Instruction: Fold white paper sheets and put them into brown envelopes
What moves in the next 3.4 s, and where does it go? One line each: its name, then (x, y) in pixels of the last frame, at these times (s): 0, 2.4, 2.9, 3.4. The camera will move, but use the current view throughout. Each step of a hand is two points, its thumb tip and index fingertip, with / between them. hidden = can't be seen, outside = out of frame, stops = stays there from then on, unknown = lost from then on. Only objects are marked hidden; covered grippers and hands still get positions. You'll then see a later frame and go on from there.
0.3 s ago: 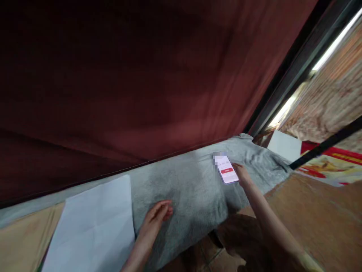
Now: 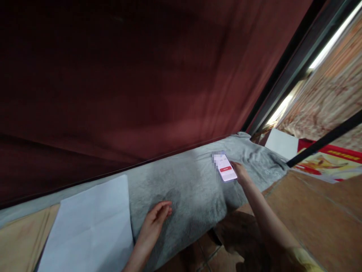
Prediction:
smartphone in purple case: (225, 167) (229, 173) stops
left hand: (170, 205)/(171, 205) (157, 238)/(165, 226) (136, 244)/(143, 231) (62, 242)/(61, 229)

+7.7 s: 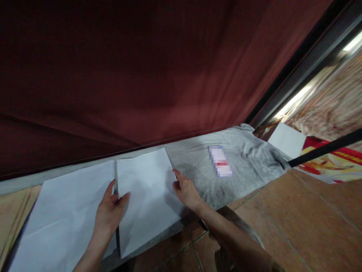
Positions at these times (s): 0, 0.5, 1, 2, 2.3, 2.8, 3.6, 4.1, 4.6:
white paper sheet: (147, 196) (148, 193) (148, 194) (151, 189) (152, 191) (153, 191) (151, 190) (150, 189) (148, 199)
left hand: (131, 192)/(116, 181) (132, 191)/(120, 180) (127, 190)/(118, 182) (167, 236)/(162, 203) (154, 246)/(158, 214) (150, 248)/(155, 216) (155, 243)/(158, 215) (141, 238)/(149, 222) outside/(148, 237)
right hand: (176, 185)/(173, 171) (174, 188)/(170, 181) (177, 187)/(170, 182) (178, 184)/(173, 181) (177, 189)/(174, 185) (185, 189)/(175, 184) (186, 192)/(171, 188) (183, 188)/(168, 185) (179, 193)/(167, 190)

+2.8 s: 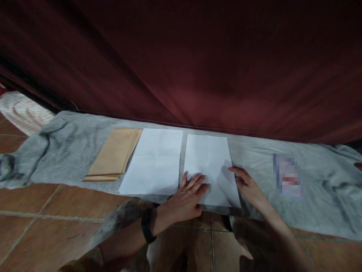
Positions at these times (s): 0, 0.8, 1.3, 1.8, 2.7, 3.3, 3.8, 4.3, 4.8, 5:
white paper sheet: (209, 167) (208, 166) (207, 165) (207, 171) (207, 159) stops
left hand: (200, 207)/(209, 187) (206, 207)/(212, 188) (195, 196)/(203, 189) (198, 222)/(208, 199) (189, 169)/(189, 167) (188, 162)/(183, 169) (185, 162)/(183, 160) (171, 201)/(175, 181) (168, 194)/(172, 177) (174, 191)/(177, 173)
right hand: (238, 181)/(228, 171) (238, 184)/(224, 173) (235, 178)/(222, 168) (232, 181)/(221, 173) (228, 169)/(226, 169) (227, 168)/(232, 155) (226, 167)/(224, 156) (207, 176)/(204, 164) stops

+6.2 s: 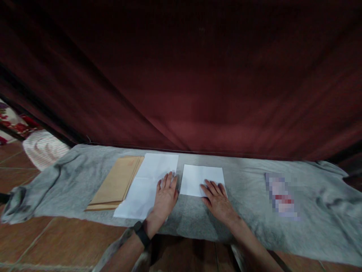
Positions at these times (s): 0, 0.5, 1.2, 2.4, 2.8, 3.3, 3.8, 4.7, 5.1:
left hand: (173, 189)/(176, 177) (189, 187)/(191, 178) (204, 203)/(204, 186) (198, 208)/(197, 191) (197, 210)/(197, 192) (193, 209)/(188, 191) (201, 208)/(205, 194) (205, 214)/(206, 197) (192, 200)/(198, 192)
right hand: (204, 198)/(201, 187) (205, 198)/(201, 187) (207, 191)/(203, 182) (213, 204)/(218, 188) (204, 212)/(208, 196) (217, 211)/(220, 197) (204, 203)/(203, 188) (203, 176)/(202, 168) (205, 204)/(200, 191)

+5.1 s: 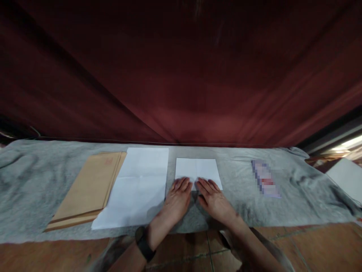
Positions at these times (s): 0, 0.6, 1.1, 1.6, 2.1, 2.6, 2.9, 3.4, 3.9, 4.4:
white paper sheet: (197, 174) (198, 174) (197, 169) (202, 173) (192, 186) (191, 190) stops
left hand: (188, 196)/(193, 186) (182, 184)/(180, 172) (179, 171)/(172, 162) (182, 173)/(179, 167) (181, 187)/(174, 172) (176, 190)/(174, 177) (195, 194)/(194, 180) (198, 199)/(189, 179) (191, 201)/(181, 182) (191, 201)/(181, 182)
right hand: (201, 197)/(196, 185) (200, 195)/(195, 183) (210, 182)/(202, 171) (217, 173)/(215, 174) (206, 184)/(206, 176) (197, 191)/(194, 179) (199, 192)/(193, 180) (199, 191)/(195, 179) (204, 190)/(202, 177) (199, 206)/(193, 191)

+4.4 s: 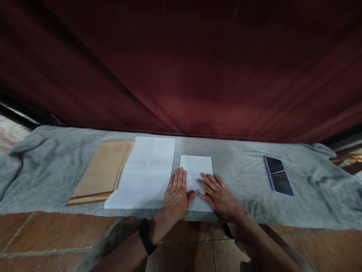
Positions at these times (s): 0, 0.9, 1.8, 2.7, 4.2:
white paper sheet: (196, 181) (195, 180) (196, 178) (196, 168) (195, 170)
left hand: (195, 191)/(186, 172) (205, 205)/(202, 182) (185, 177)/(192, 174) (182, 176)/(182, 180) (183, 175)/(177, 179)
right hand: (203, 197)/(198, 182) (214, 192)/(207, 179) (217, 186)/(209, 181) (212, 178)/(211, 181) (213, 178)/(212, 180)

